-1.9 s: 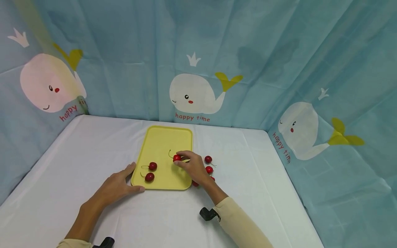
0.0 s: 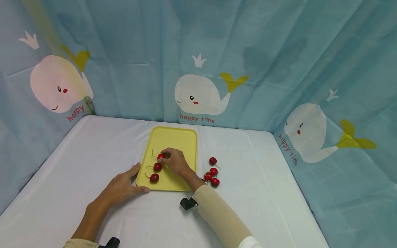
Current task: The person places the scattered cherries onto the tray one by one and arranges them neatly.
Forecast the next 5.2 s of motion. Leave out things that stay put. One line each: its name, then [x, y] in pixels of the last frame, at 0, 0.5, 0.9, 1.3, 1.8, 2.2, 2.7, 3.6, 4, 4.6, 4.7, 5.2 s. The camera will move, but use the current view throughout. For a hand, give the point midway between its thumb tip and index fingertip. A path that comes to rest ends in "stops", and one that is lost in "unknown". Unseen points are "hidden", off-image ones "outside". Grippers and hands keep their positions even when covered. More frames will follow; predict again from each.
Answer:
right hand: [154, 158] [153, 157] [153, 157] [154, 157] [157, 158] [162, 157] [170, 155] [188, 157] [196, 159] [204, 164] [205, 165] [209, 170]

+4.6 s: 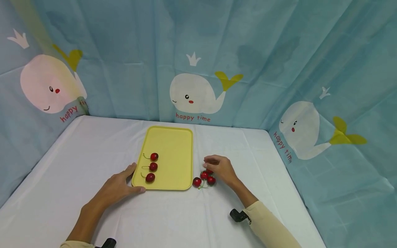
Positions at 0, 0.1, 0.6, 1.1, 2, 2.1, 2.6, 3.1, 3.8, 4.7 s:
red cherry: [209, 172] [209, 172] [209, 172] [210, 170] [210, 170] [210, 170] [211, 168] [206, 166] [191, 160] [171, 152]
dark red cherry: [209, 160] [209, 160] [209, 160] [214, 158] [220, 160] stops
right hand: [200, 163] [201, 164] [205, 169] [206, 171] [206, 172] [205, 172] [206, 170] [202, 167] [186, 161] [165, 152]

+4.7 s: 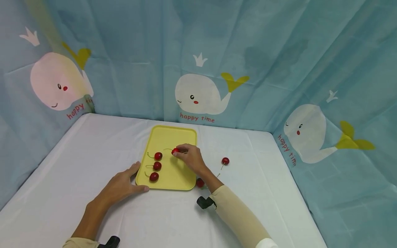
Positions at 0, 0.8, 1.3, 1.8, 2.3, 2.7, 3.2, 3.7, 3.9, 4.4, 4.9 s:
red cherry: [176, 152] [166, 147] [162, 147] stops
right hand: [170, 151] [160, 147] [155, 148] [154, 148] [154, 148] [154, 148] [157, 147] [163, 147] [168, 148] [186, 152] [202, 153]

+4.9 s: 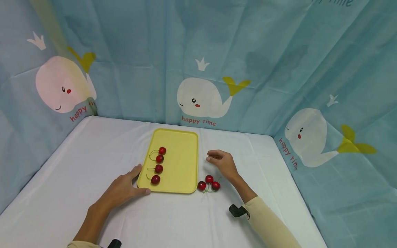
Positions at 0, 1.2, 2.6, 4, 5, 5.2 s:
dark red cherry: hidden [226, 165] [227, 169] [221, 166] [201, 157] [198, 156]
right hand: [203, 156] [221, 163] [223, 171] [216, 168] [196, 158] [193, 157]

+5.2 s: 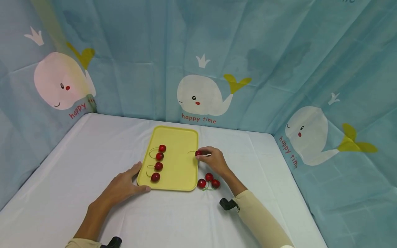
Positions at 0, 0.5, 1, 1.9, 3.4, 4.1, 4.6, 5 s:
dark red cherry: [198, 154] [190, 152] [185, 151] [182, 150] stops
right hand: [193, 155] [185, 153] [178, 152] [176, 150] [187, 154] [200, 164] [212, 171] [215, 177]

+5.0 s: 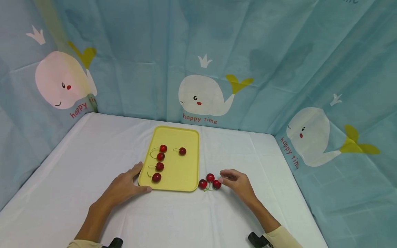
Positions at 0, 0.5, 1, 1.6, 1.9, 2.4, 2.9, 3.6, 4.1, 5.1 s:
red cherry: [216, 184] [216, 184] [216, 183] [224, 180] [225, 181] [225, 179] [225, 176] [220, 171] [209, 168] [192, 161]
right hand: [216, 178] [216, 182] [213, 185] [219, 181] [218, 182] [220, 181] [221, 178] [215, 173] [205, 169] [187, 163]

